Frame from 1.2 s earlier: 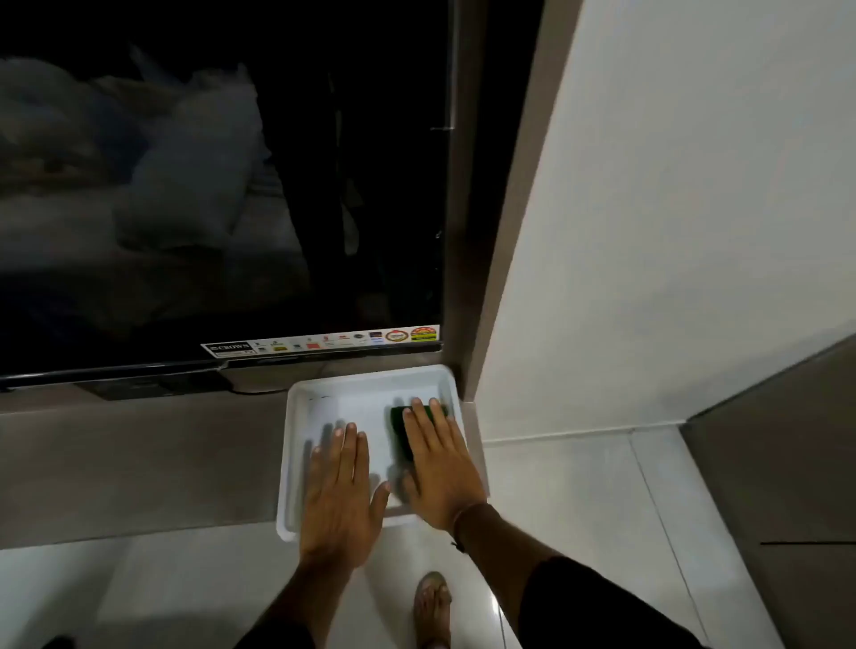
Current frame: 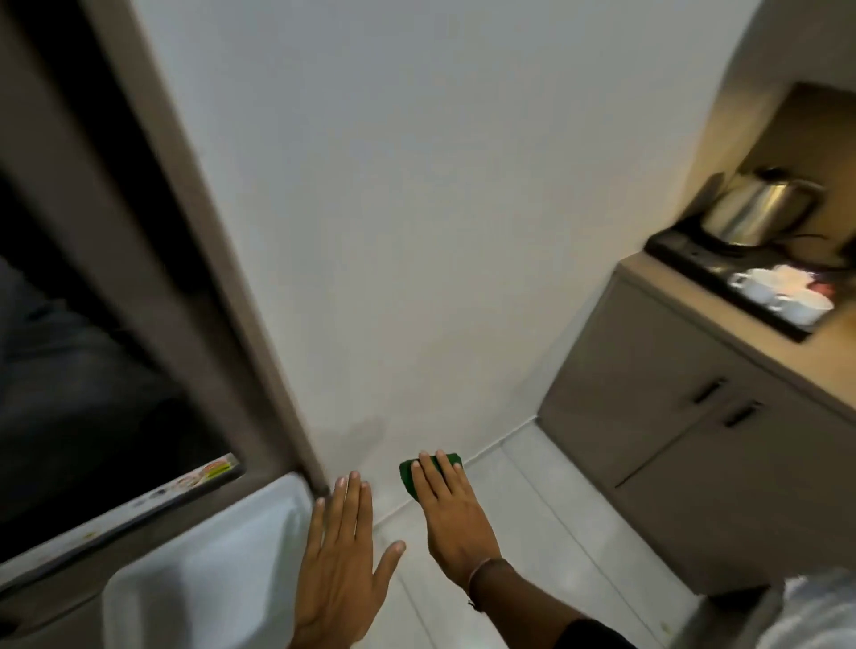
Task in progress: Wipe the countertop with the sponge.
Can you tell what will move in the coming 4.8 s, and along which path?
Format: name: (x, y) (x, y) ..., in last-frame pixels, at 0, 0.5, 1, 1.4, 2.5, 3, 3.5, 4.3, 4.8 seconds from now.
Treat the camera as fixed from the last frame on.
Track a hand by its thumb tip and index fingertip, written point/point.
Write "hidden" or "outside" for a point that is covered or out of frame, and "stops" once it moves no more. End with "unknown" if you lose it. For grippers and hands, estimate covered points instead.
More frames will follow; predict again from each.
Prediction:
green sponge: (423, 472) (743, 427) outside outside outside outside outside outside outside
left hand: (404, 541)/(367, 496) (683, 469)/(655, 417) outside outside outside stops
right hand: (443, 515)/(420, 460) (775, 469)/(765, 411) outside outside outside outside outside outside outside

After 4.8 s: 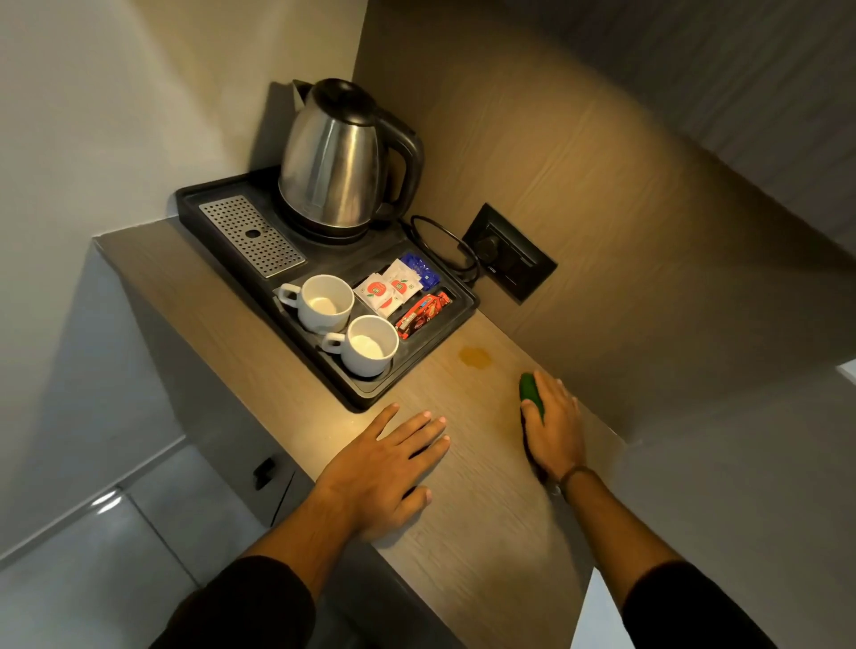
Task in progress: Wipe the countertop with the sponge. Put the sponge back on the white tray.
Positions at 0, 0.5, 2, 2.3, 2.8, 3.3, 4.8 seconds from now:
green sponge: (532, 393) (480, 363) (526, 402) (508, 480) (512, 504) (476, 516) hidden
left hand: (434, 485)/(449, 433) (436, 486)/(452, 432) (438, 489)/(452, 433) (436, 489)/(451, 433) (431, 485)/(447, 429) (413, 511)/(427, 443) unknown
right hand: (529, 402)/(539, 374) (479, 379)/(484, 347) (523, 410)/(534, 381) (512, 490)/(520, 448) (504, 516)/(528, 475) (470, 541)/(491, 488) unknown

